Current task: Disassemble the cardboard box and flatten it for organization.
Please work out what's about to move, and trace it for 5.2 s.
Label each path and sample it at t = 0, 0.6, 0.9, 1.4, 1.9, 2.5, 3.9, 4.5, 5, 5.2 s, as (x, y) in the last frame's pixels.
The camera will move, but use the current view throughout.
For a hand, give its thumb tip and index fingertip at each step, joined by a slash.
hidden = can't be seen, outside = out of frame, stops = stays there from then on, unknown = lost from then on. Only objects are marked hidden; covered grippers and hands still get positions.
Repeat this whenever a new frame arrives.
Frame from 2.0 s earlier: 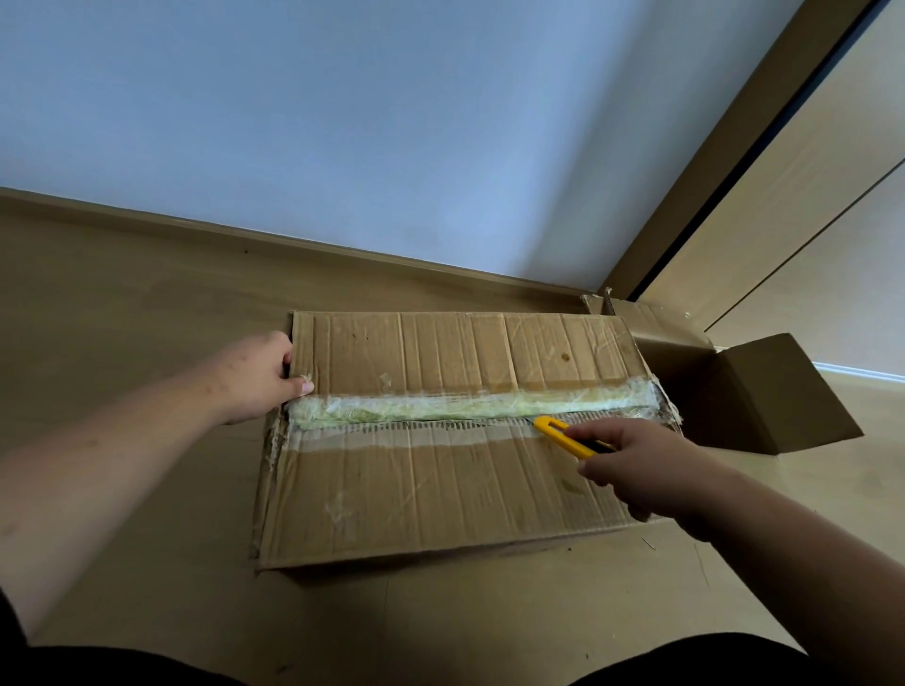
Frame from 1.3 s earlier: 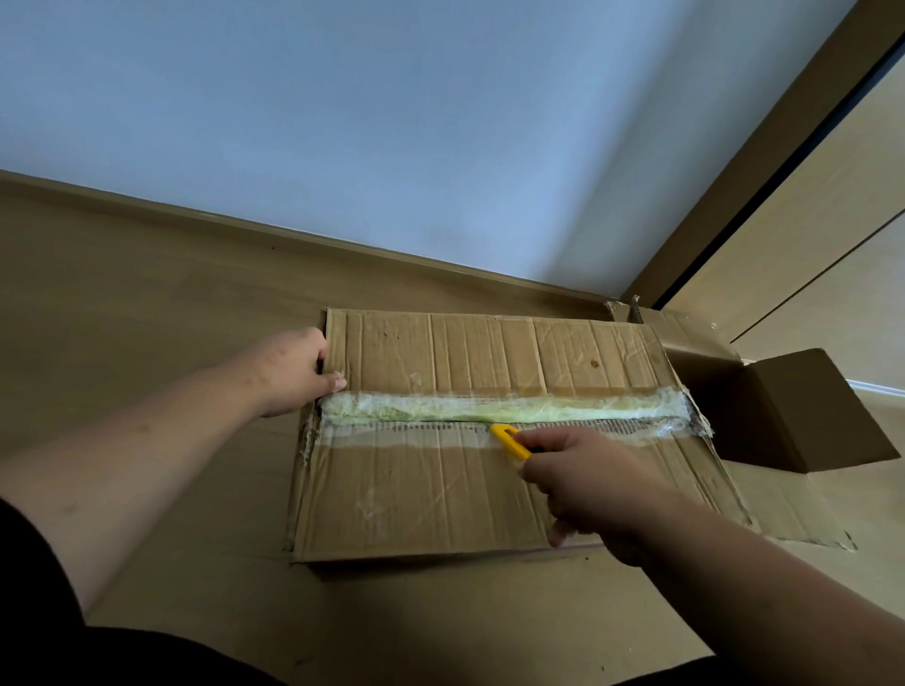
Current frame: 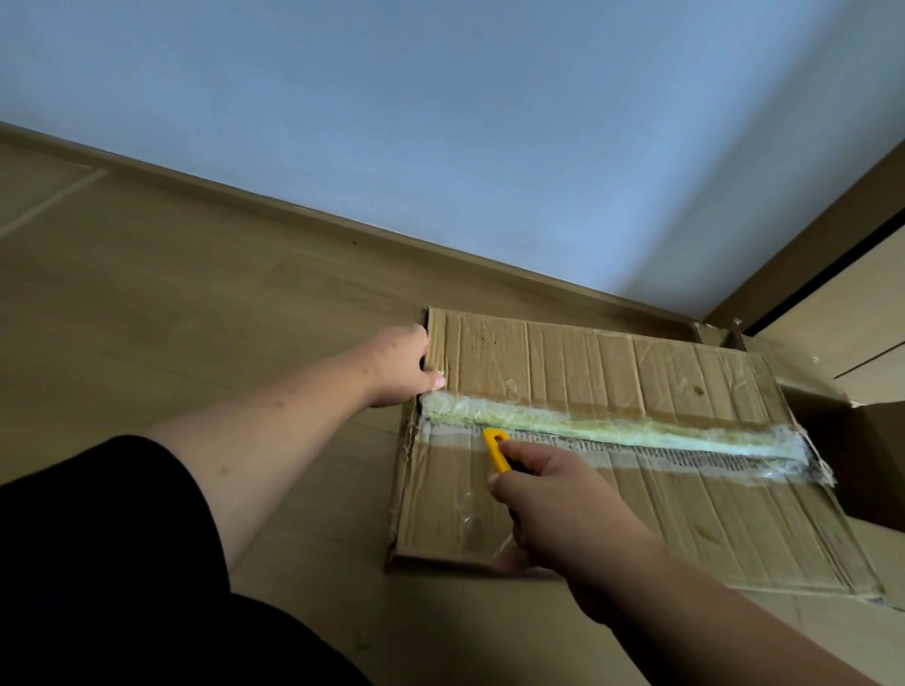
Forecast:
large cardboard box with purple stripe: (622, 450) (618, 447) (612, 448) (612, 445) (610, 443) (615, 447) (625, 473) stops
yellow utility knife: (499, 453) (538, 462) (556, 461) (562, 458) (548, 454) (514, 445) (430, 459) (553, 531) (561, 484) (568, 480)
right hand: (496, 480)/(492, 436) (542, 490)/(529, 447) (555, 490)/(548, 444) (564, 484)/(555, 441) (549, 479)/(542, 439) (509, 475)/(512, 465) (418, 485)/(413, 464) (565, 552)/(546, 543) (580, 497)/(578, 518) (580, 503)/(571, 503)

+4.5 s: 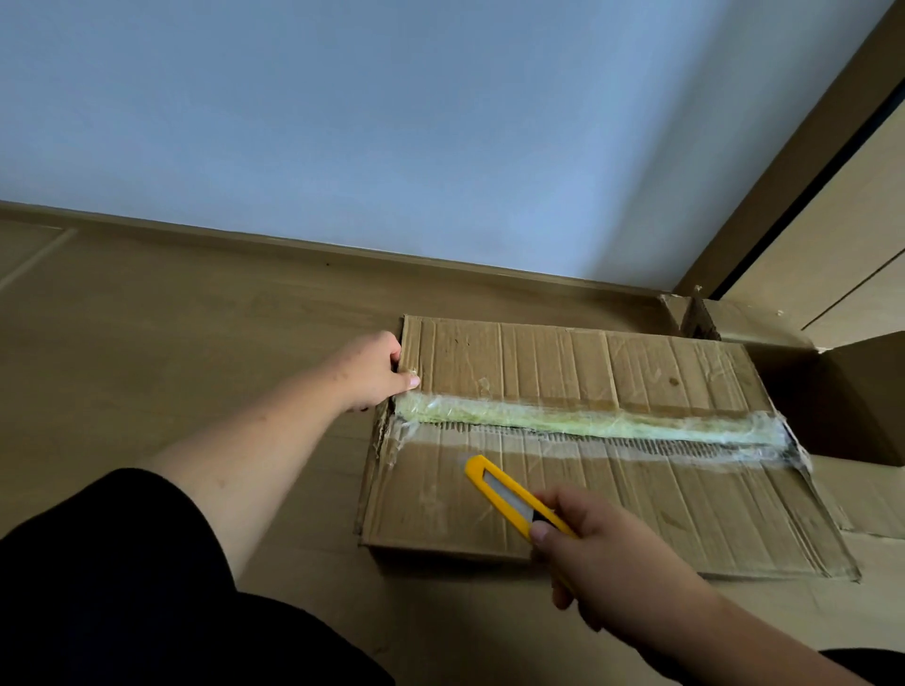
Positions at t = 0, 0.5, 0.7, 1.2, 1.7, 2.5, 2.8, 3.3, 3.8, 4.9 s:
large cardboard box with purple stripe: (594, 443) (597, 441) (599, 442) (595, 445) (578, 426) (565, 439) (595, 430) (641, 445) (653, 449) (612, 454)
yellow utility knife: (518, 502) (524, 461) (530, 457) (614, 437) (662, 412) (648, 389) (720, 375) outside (793, 675) hidden
left hand: (418, 375)/(395, 368) (416, 373)/(394, 369) (418, 367)/(392, 372) (427, 341)/(402, 353) (408, 263)/(429, 272) (458, 345)/(447, 294) (609, 390)/(597, 340) (712, 471)/(680, 424) (715, 477)/(686, 427) (575, 470)/(542, 430)
right hand: (530, 520)/(512, 514) (545, 470)/(546, 489) (546, 476)/(538, 477) (613, 463)/(633, 461) (656, 437)/(677, 433) (647, 409)/(671, 414) (714, 402)/(733, 405) outside outside (846, 503)/(843, 500)

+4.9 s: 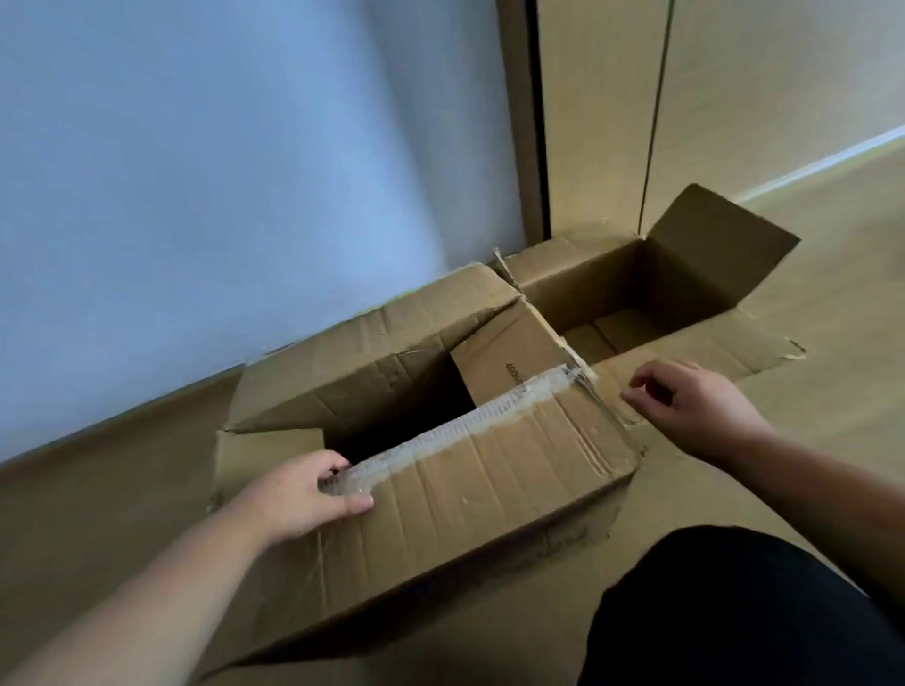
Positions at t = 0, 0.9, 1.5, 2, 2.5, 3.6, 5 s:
large cardboard box with purple stripe: (424, 460) (378, 478) (390, 458) (401, 465) (335, 470) (283, 445) (345, 429)
left hand: (377, 500)/(357, 472) (242, 474)/(235, 516) (318, 482)/(344, 466) (336, 506)/(360, 491) (215, 389)/(206, 421) (77, 403)/(71, 439) (64, 404)/(61, 385)
right hand: (623, 396)/(628, 392) (475, 399)/(490, 410) (398, 460)/(421, 444) (412, 459)/(443, 431) (381, 425)/(431, 403) (265, 333)/(302, 329) unknown

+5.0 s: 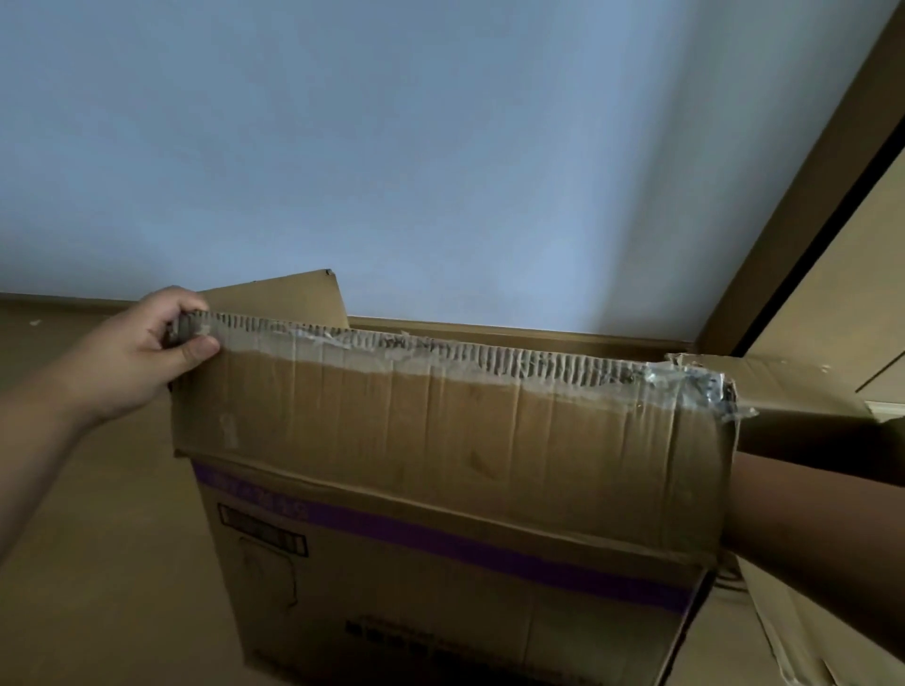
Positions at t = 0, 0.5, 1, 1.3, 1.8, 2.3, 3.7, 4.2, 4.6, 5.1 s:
large cardboard box with purple stripe: (452, 495) (419, 480) (402, 456) (393, 437) (391, 426) (371, 432) (381, 456) (391, 457) (405, 459) (373, 457)
left hand: (208, 339)/(214, 321) (224, 313)/(219, 293) (266, 272)/(252, 256) (260, 261)/(247, 249) (265, 315)/(251, 308) (270, 380)/(253, 380) (275, 401)/(273, 387) (300, 394)/(299, 376) (329, 400)/(328, 376) (246, 448)/(250, 428)

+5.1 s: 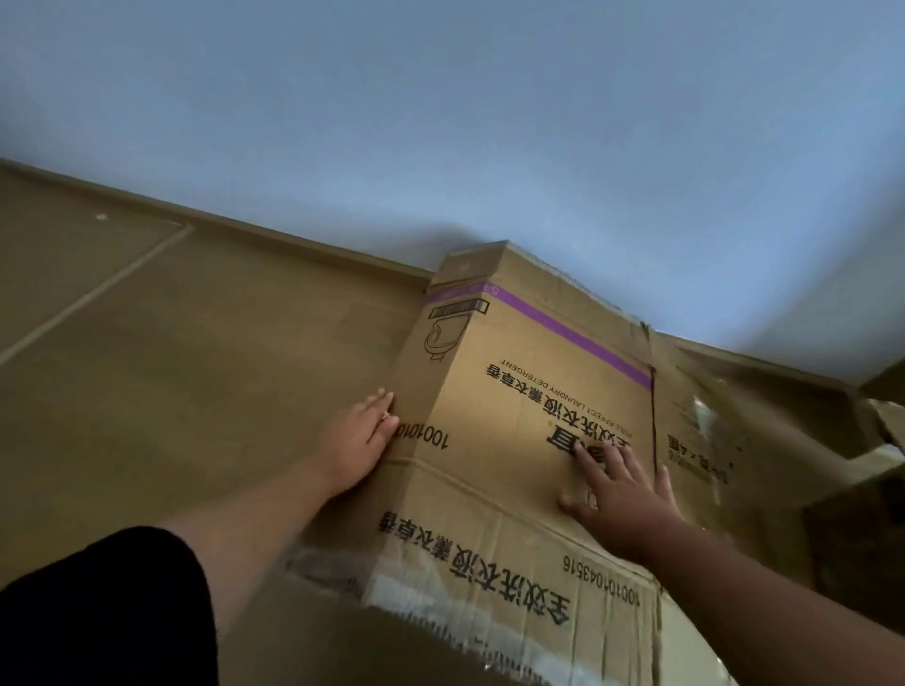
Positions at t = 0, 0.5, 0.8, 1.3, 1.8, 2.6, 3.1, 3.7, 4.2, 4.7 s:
large cardboard box with purple stripe: (544, 460) (557, 462) (563, 444) (550, 425) (557, 426) (541, 489) stops
small brown SF cardboard box: (865, 530) (865, 530) (865, 530) (865, 530) (865, 530) (865, 530) (865, 530) (865, 530) outside outside
left hand: (393, 417)/(387, 391) (309, 595)/(309, 613) (437, 612)/(430, 596) unknown
right hand: (562, 488)/(580, 439) (442, 647)/(421, 512) (475, 582)/(440, 457) (477, 531)/(430, 430) (475, 533)/(440, 427) (491, 607)/(478, 539) outside/(563, 599) outside/(593, 605) outside outside

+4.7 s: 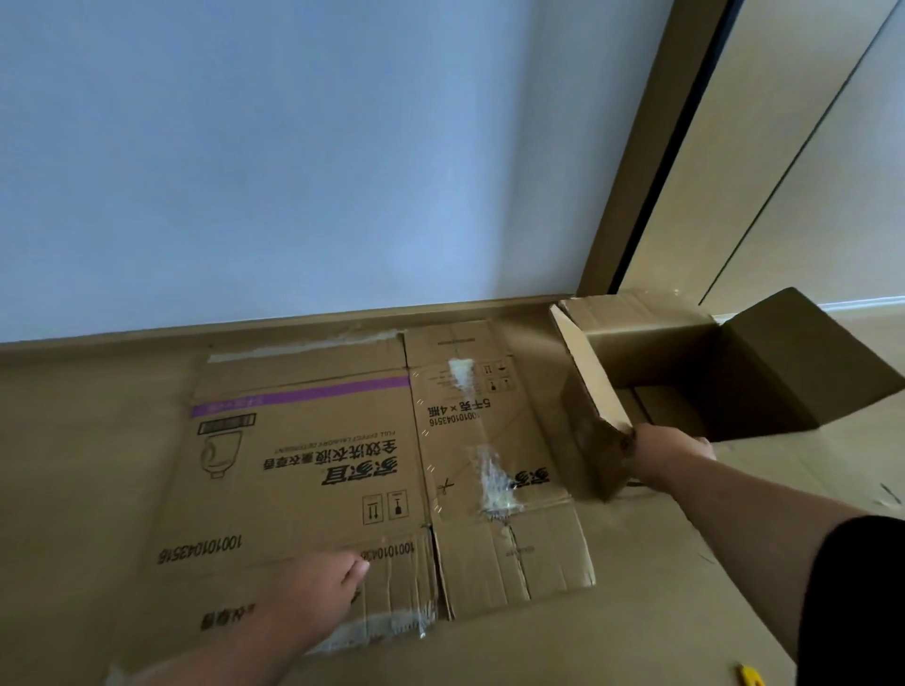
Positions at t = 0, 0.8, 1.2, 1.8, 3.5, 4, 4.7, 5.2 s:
yellow utility knife: (751, 676) (751, 676) (751, 676) (751, 676) (751, 676) (691, 581) (604, 443) (528, 445)
small brown SF cardboard box: (700, 389) (764, 391) (671, 377) (308, 452) (550, 511) (531, 526) (455, 511) (419, 504)
left hand: (366, 555)/(351, 591) (519, 470)/(513, 472) (486, 405)/(474, 401) (186, 467)/(227, 497) (547, 516)/(519, 450) (526, 531)/(500, 469) (448, 520)/(420, 465) (424, 523)/(406, 464)
right hand: (633, 455)/(635, 450) (637, 456)/(631, 441) (580, 379)/(588, 381) (492, 384)/(493, 397) (783, 536)/(784, 532) unknown

